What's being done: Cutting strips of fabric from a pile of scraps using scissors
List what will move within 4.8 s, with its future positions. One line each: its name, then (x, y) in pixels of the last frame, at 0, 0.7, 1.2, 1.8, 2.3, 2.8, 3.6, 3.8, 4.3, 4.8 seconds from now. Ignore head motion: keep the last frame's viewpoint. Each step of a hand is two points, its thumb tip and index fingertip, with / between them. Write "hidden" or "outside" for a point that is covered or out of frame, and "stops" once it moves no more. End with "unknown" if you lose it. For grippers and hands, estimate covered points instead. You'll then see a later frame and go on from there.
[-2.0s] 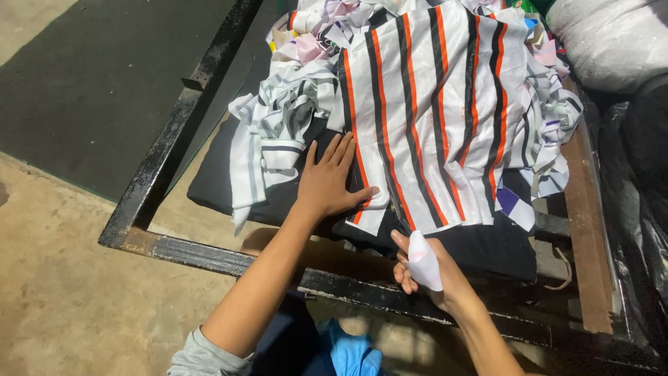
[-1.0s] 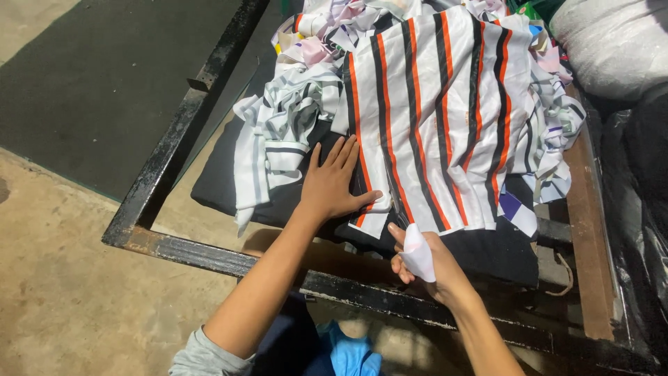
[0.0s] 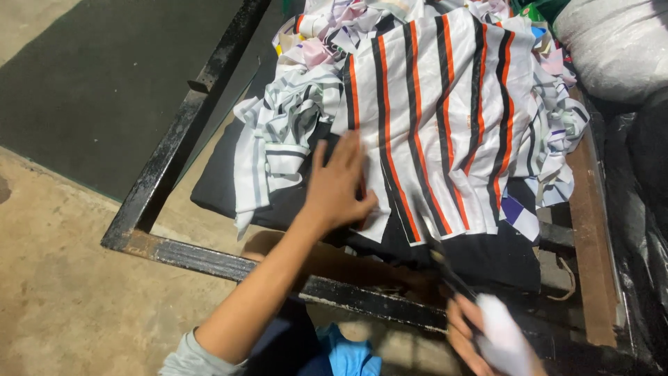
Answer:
large black scissors: (439, 259) (485, 204) (462, 195) (433, 265) (423, 243) (423, 245) (421, 245) (419, 243) (416, 240) (414, 237)
white fabric with orange and black stripes: (438, 123) (448, 143) (441, 143) (443, 149) stops
left hand: (375, 194)/(367, 142) (393, 202)/(380, 162) (398, 204)/(382, 158) (390, 202)/(366, 148) stops
right hand: (468, 298)/(461, 334) (460, 237)/(454, 262) (441, 223)/(440, 250) (443, 287)/(453, 325) (428, 267)/(450, 300) (425, 276)/(451, 313) (427, 279)/(453, 305) (423, 272)/(451, 311) (423, 264)/(442, 299) (418, 262)/(438, 297)

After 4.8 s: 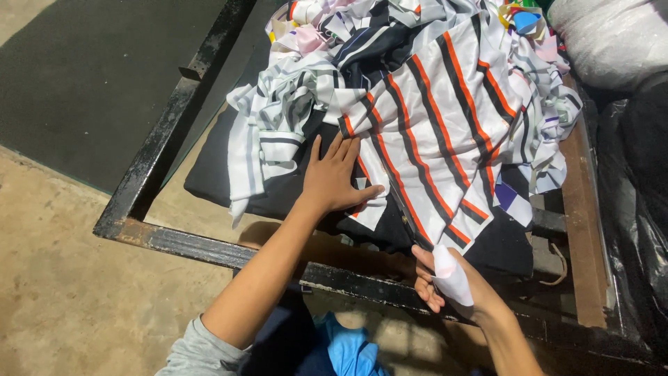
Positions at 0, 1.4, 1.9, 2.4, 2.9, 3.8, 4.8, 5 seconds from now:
large black scissors: (408, 221) (403, 214) (400, 209) (396, 204) (395, 200) (397, 200) (460, 161) (457, 161)
white fabric with orange and black stripes: (435, 135) (436, 134) (435, 134) (435, 133) (435, 132) (435, 130) (452, 134) (452, 133)
right hand: (412, 246)/(432, 281) (407, 240)/(425, 273) (402, 234)/(418, 268) (398, 228)/(412, 263) (397, 221)/(406, 253) (414, 225)/(405, 247) (438, 187)/(439, 208) (438, 198)/(442, 219)

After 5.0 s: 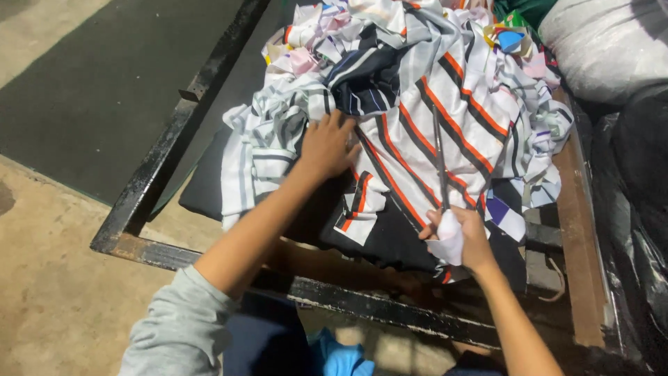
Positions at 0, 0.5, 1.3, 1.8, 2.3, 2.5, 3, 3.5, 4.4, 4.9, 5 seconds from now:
large black scissors: (443, 175) (466, 197) (456, 241) (420, 255) (406, 238) (404, 237) (403, 234) (399, 232) (395, 228) (390, 224) (390, 224)
white fabric with orange and black stripes: (438, 148) (446, 158) (455, 168) (446, 171) (442, 170) stops
left hand: (359, 147)/(353, 124) (395, 228)/(396, 203) (404, 164)/(393, 142) (374, 200)/(367, 156) (376, 198)/(360, 151) stops
right hand: (425, 213)/(430, 233) (449, 232)/(455, 252) (466, 281)/(465, 309) (432, 285)/(435, 319) (412, 264)/(425, 299) (410, 264)/(425, 300) (408, 257)/(418, 295) (400, 261)/(420, 293) (393, 255)/(410, 290) (386, 252)/(406, 289) (386, 252)/(400, 297)

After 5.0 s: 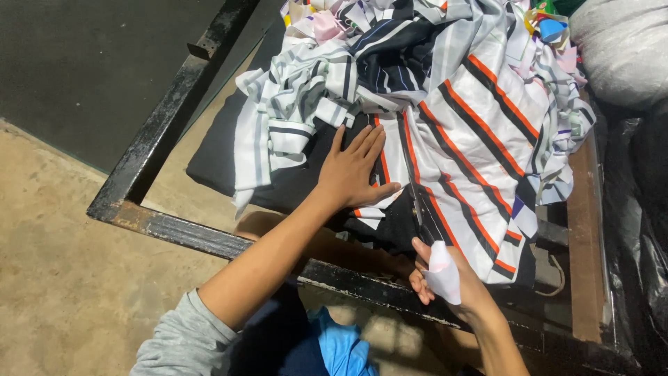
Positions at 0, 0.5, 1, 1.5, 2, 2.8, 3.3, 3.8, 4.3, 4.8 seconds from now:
large black scissors: (417, 212) (415, 208) (415, 208) (413, 205) (411, 202) (411, 196) (411, 193) (410, 190) (409, 188) (419, 217)
right hand: (412, 240)/(423, 287) (410, 234)/(427, 271) (412, 234)/(422, 271) (409, 234)/(422, 272) (412, 228)/(417, 262) (406, 218)/(412, 254) (406, 210)/(412, 247) (406, 210)/(414, 245) (404, 206)/(413, 241) (432, 246)/(432, 286)

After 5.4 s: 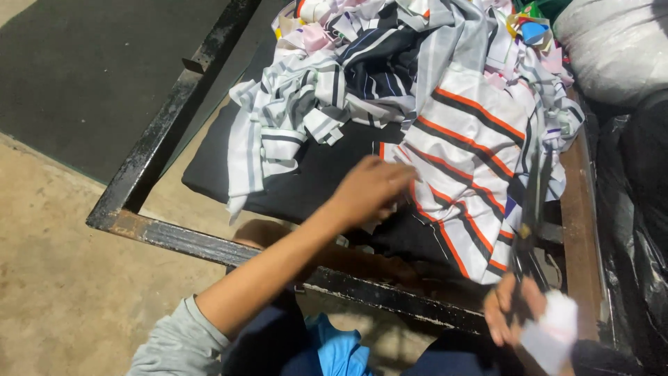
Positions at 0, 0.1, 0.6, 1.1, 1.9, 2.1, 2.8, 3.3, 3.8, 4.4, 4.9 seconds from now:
large black scissors: (526, 232) (509, 200) (458, 141) (421, 249) (397, 217) (396, 214) (395, 212) (392, 208) (391, 203) (389, 197) (388, 193)
left hand: (383, 210)/(417, 175) (388, 186)/(391, 150) (385, 177)/(374, 149) (382, 192)/(377, 154) (381, 186)/(369, 145) (381, 192)/(369, 145) (381, 196)/(367, 144) stops
right hand: (543, 289)/(526, 318) (510, 244)/(485, 270) (432, 166)/(424, 178) (435, 281)/(432, 315) (396, 242)/(405, 278) (394, 237)/(402, 273) (396, 234)/(404, 268) (393, 229)/(400, 266) (388, 222)/(396, 259) (385, 214)/(392, 252) (385, 208)/(395, 245)

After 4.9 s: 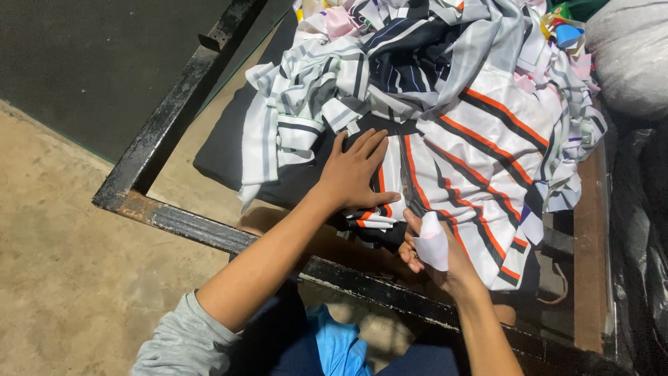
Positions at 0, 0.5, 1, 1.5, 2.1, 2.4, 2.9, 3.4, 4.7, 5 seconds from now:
large black scissors: (408, 192) (409, 187) (500, 230) (523, 235) (514, 235) (511, 231) (506, 234) (434, 274) (413, 261) (410, 263)
white fabric with orange and black stripes: (474, 174) (474, 173) (477, 173) (481, 169) (417, 180) (413, 180) (425, 162) stops
narrow white strip with an orange and black stripe: hidden (387, 181) (368, 172) (371, 49) stops
left hand: (400, 197)/(386, 142) (400, 197)/(386, 143) (363, 109)/(357, 122) (482, 206)/(468, 163) (367, 172)/(379, 102) (448, 215)/(432, 156) (454, 174)/(444, 124) (389, 212)/(387, 202) (380, 193)/(386, 196) (381, 194)/(386, 197)
right hand: (404, 207)/(411, 246) (406, 203)/(409, 238) (476, 267)/(467, 292) (486, 274)/(475, 292) (486, 270)/(469, 294) (482, 270)/(465, 290) (482, 272)/(467, 293) (453, 302)/(443, 349) (415, 294)/(423, 337) (409, 296)/(419, 339)

